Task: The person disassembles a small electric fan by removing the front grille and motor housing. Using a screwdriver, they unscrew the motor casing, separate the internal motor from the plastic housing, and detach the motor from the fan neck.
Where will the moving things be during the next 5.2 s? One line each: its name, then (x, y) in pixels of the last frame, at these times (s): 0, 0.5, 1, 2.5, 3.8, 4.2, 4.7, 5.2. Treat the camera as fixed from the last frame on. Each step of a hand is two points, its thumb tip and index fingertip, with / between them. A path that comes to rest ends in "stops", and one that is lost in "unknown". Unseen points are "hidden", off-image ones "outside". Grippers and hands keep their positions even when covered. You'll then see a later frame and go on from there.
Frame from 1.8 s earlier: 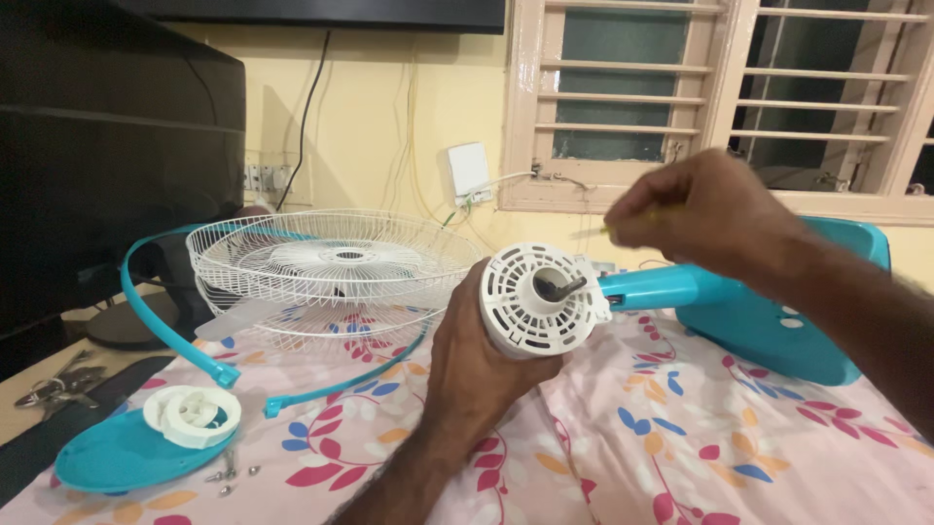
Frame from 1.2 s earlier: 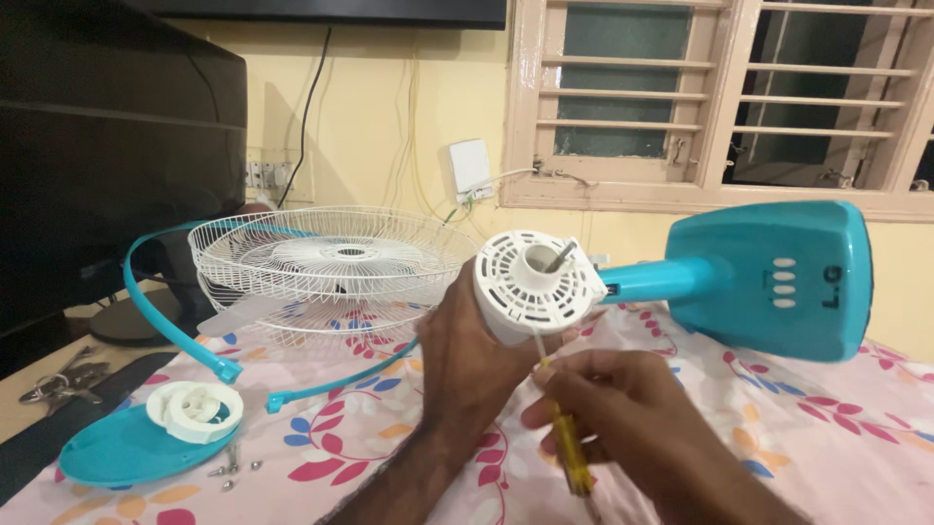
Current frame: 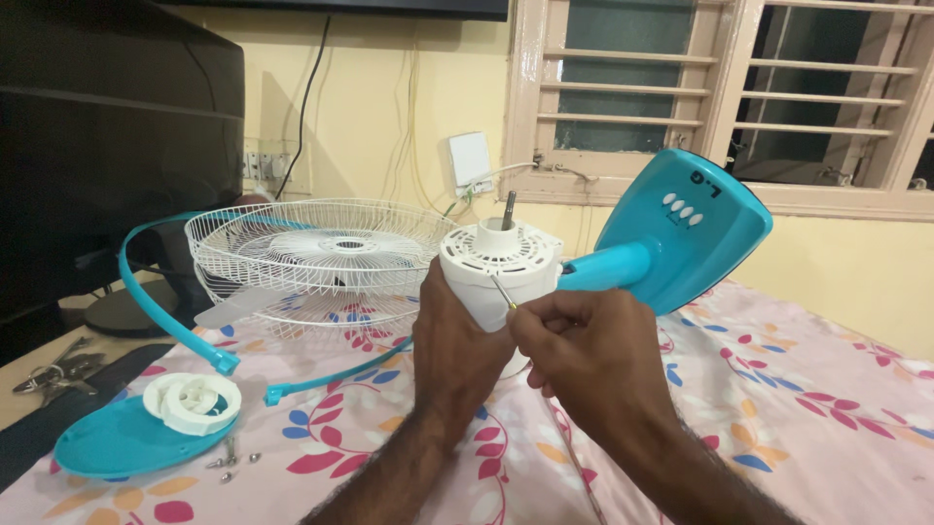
yellow-handled screwdriver: (514, 308) (513, 310) (511, 307) (533, 281) (548, 226) (525, 217) (532, 216) (510, 194)
round white slotted motor cover: (499, 249) (500, 252) (502, 252) (513, 271) (541, 321) (535, 327) stops
white cup-shaped motor housing: (493, 296) (493, 298) (495, 299) (505, 317) hidden hidden hidden hidden
teal fan stand with motor: (647, 258) (647, 260) (649, 259) (658, 262) (690, 291) (686, 289) (688, 280) (678, 288)
left hand: (527, 311)/(467, 259) (525, 313)/(468, 255) (534, 317)/(461, 255) (550, 336)/(460, 256) (535, 358)/(510, 275) (546, 364)/(505, 270) (545, 360)/(516, 277) (540, 362)/(500, 268)
right hand: (513, 309)/(521, 336) (517, 314)/(518, 345) (510, 310)/(510, 326) (530, 275)/(553, 283) (557, 234)/(547, 225) (533, 213)/(534, 217) (527, 230)/(530, 214) (501, 172)/(493, 206)

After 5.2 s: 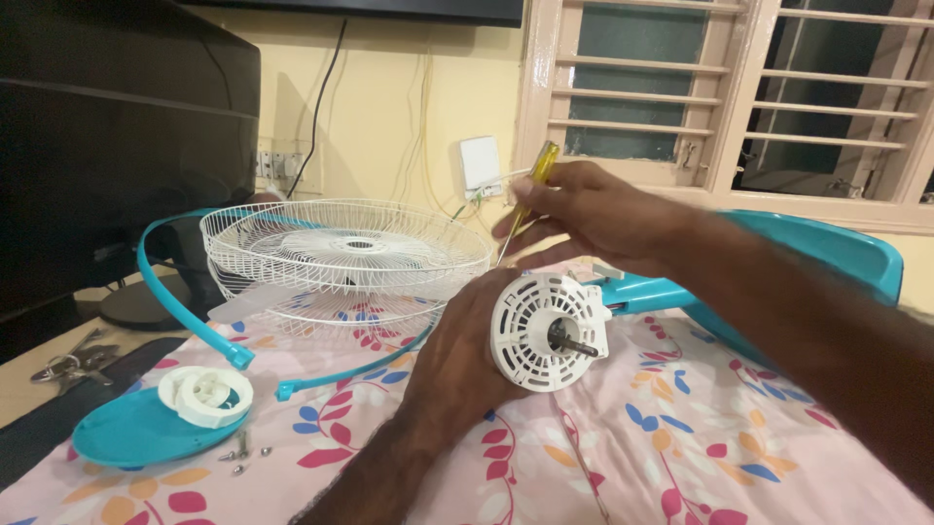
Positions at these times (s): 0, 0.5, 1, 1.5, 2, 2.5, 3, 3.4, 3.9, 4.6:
yellow-handled screwdriver: (527, 201) (497, 219) (475, 229) (473, 245) (518, 215) (514, 223) (516, 222) (514, 226) (497, 229) (485, 260)
round white slotted motor cover: (549, 332) (550, 336) (550, 338) (554, 346) (550, 339) (554, 341) (553, 342) (553, 343) (555, 345) (558, 357)
teal fan stand with motor: (692, 298) (747, 254) (746, 254) (747, 251) (726, 254) (718, 272) stops
left hand: (553, 367)/(516, 273) (561, 364)/(527, 251) (561, 372)/(535, 252) (552, 374)/(524, 288) (539, 362)/(520, 280) (543, 375)/(535, 272) (538, 370)/(528, 283) (540, 373)/(515, 288) (544, 380)/(515, 280) (544, 375)/(517, 294)
right hand: (520, 180)/(510, 212) (480, 218)/(492, 236) (460, 233)/(472, 242) (459, 254)/(477, 263) (504, 225)/(508, 232) (498, 234)/(506, 241) (502, 230)/(509, 235) (496, 232)/(504, 237) (487, 248)/(494, 247) (492, 276)/(489, 259)

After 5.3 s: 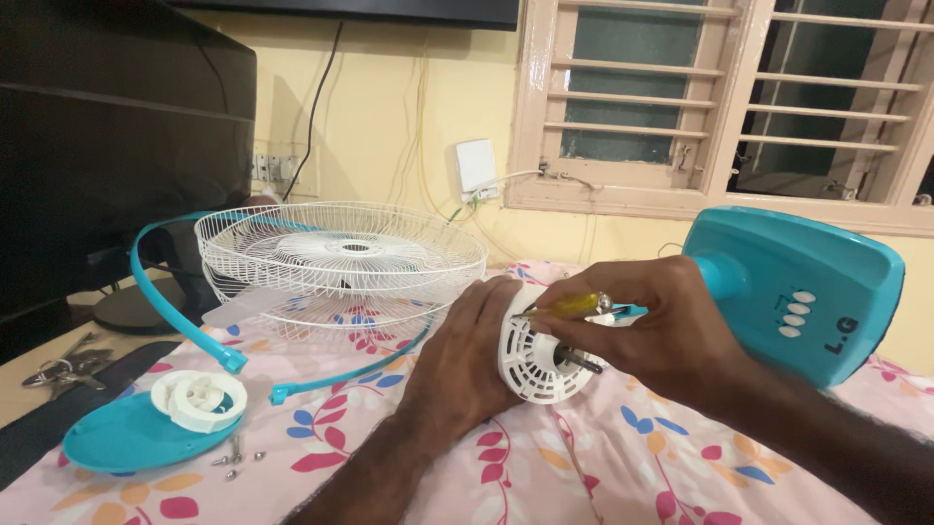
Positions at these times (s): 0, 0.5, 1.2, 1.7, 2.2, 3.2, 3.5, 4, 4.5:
yellow-handled screwdriver: (566, 308) (587, 314) (581, 302) (663, 305) (637, 334) (507, 198) (401, 231) (558, 221) (692, 315)
round white slotted motor cover: (549, 351) (555, 331) (549, 332) (563, 345) (560, 358) (495, 174) (387, 223) (378, 266) (378, 266)
white cup-shaped motor housing: (514, 306) (512, 300) (512, 295) (533, 284) (522, 298) (527, 339) (520, 356) (532, 342) (534, 329)
teal fan stand with motor: (725, 281) (733, 283) (723, 280) (726, 263) (710, 283) (710, 281) (704, 279) (710, 283) (702, 284)
left hand: (537, 373)/(512, 281) (533, 373)/(499, 301) (521, 368)/(501, 299) (517, 353)/(517, 290) (522, 364)/(502, 288) (522, 366)/(501, 287) (532, 361)/(497, 282) (520, 370)/(501, 289) (532, 368)/(510, 277)
right hand: (550, 330)/(543, 302) (567, 326)/(562, 299) (563, 318)/(563, 303) (637, 320)/(635, 282) (607, 340)/(608, 369) (461, 215)/(474, 208) (405, 256)/(409, 234) (534, 243)/(538, 231) (665, 284)/(667, 301)

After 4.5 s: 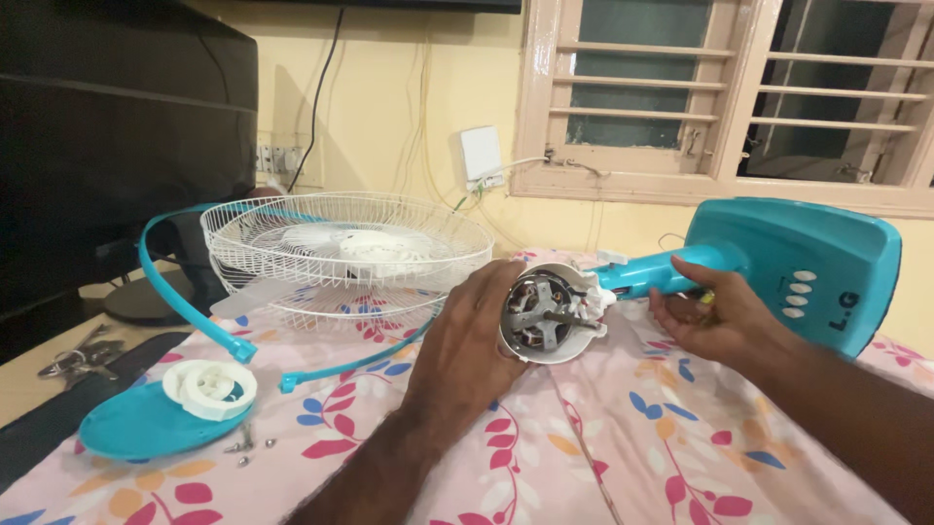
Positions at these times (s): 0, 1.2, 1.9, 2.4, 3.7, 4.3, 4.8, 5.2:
yellow-handled screwdriver: (703, 298) (653, 278) (635, 251) (674, 245) (688, 248) (695, 250) hidden hidden
white cup-shaped motor housing: (543, 314) (570, 303) (558, 305) (555, 302) (576, 303) (574, 306) (558, 299) (514, 259)
teal fan stand with motor: (715, 265) (790, 302) (780, 288) (794, 288) (797, 288) (805, 286) (836, 274) (885, 276)
left hand: (542, 354)/(518, 261) (561, 351)/(526, 249) (579, 363)/(484, 243) (580, 364)/(512, 251) (608, 373)/(509, 244) (603, 376)/(522, 258) (573, 369)/(499, 243) (535, 321)/(456, 223)
right hand: (675, 267)/(678, 284) (639, 348)/(648, 261) (628, 309)/(645, 267) (641, 294)/(656, 246) (654, 302)/(657, 266) (662, 302)/(667, 265) (672, 292)/(675, 239) (710, 248)/(739, 201)

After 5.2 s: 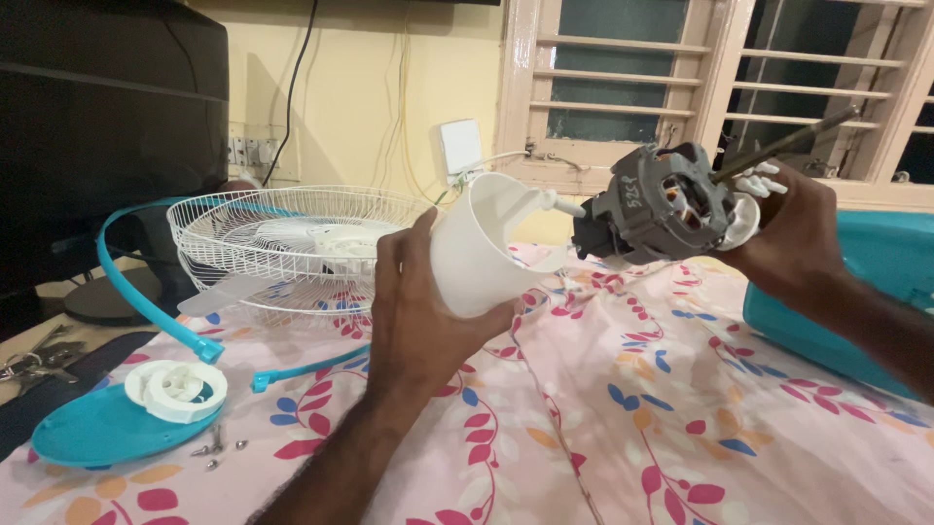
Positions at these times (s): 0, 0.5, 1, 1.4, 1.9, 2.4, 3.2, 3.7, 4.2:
yellow-handled screwdriver: hidden hidden (534, 289) (574, 274) (591, 289) (594, 286) (595, 285) (597, 285) (589, 288)
white cup-shaped motor housing: (489, 248) (363, 188) (359, 193) (375, 196) (353, 164) (274, 173) (297, 184) (293, 195) (293, 195)
teal fan stand with motor: (849, 262) (734, 263) (673, 268) stops
left hand: (511, 311)/(430, 212) (432, 231)/(319, 203) (432, 235)/(309, 202) (444, 245)/(324, 209) (408, 229)/(291, 134) (296, 228)/(213, 153) (315, 203)/(306, 203) (456, 353)/(430, 286) (477, 408)/(465, 281)
right hand: (684, 236)/(712, 190) (590, 268)/(611, 227) (544, 321)/(537, 285) (579, 337)/(579, 278) (579, 338)/(595, 281) (575, 336)/(593, 282) (579, 337)/(594, 288) (568, 332)/(592, 288) (569, 329)/(585, 281)

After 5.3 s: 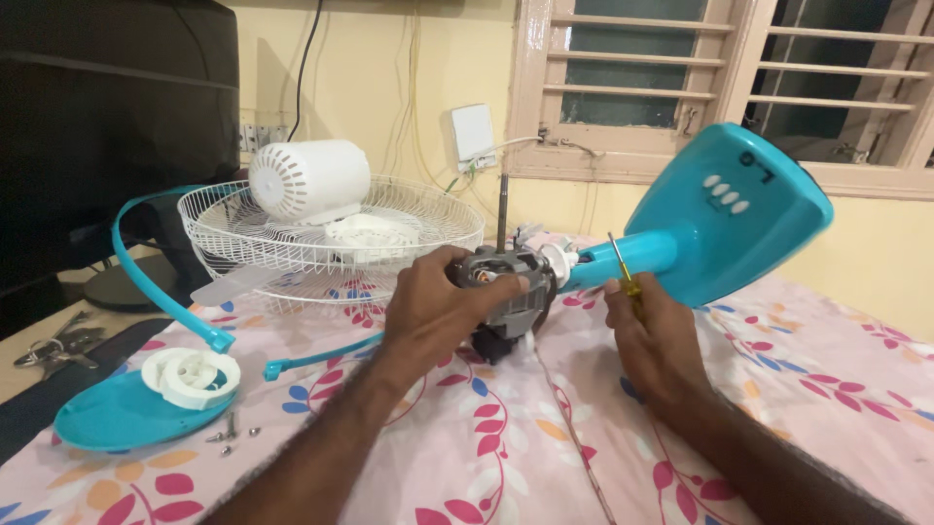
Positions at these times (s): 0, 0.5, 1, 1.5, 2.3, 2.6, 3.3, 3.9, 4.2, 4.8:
yellow-handled screwdriver: (630, 284) (651, 303) (699, 289) (729, 309) (627, 253) (583, 292) (605, 307) (595, 316) (585, 322) (583, 331)
teal fan stand with motor: (664, 251) (656, 250) (681, 249) (711, 280) (687, 266) (688, 268) (697, 273) (702, 276) (707, 281) (709, 280)
left hand: (520, 287)/(482, 278) (524, 282)/(493, 287) (480, 265)/(487, 288) (501, 284)/(505, 295) (497, 285)/(481, 319) (496, 285)/(474, 285) (515, 363)/(528, 296) (548, 353)/(522, 303) (549, 360)/(523, 309) (542, 360)/(528, 312)
right hand: (611, 282)/(615, 300) (630, 267)/(615, 283) (615, 242)/(619, 262) (644, 278)/(657, 291) (632, 268)/(621, 322) (593, 304)/(592, 309) (597, 305)/(585, 305) (598, 310)/(587, 308) (600, 311)/(592, 312) (591, 310)/(594, 336)

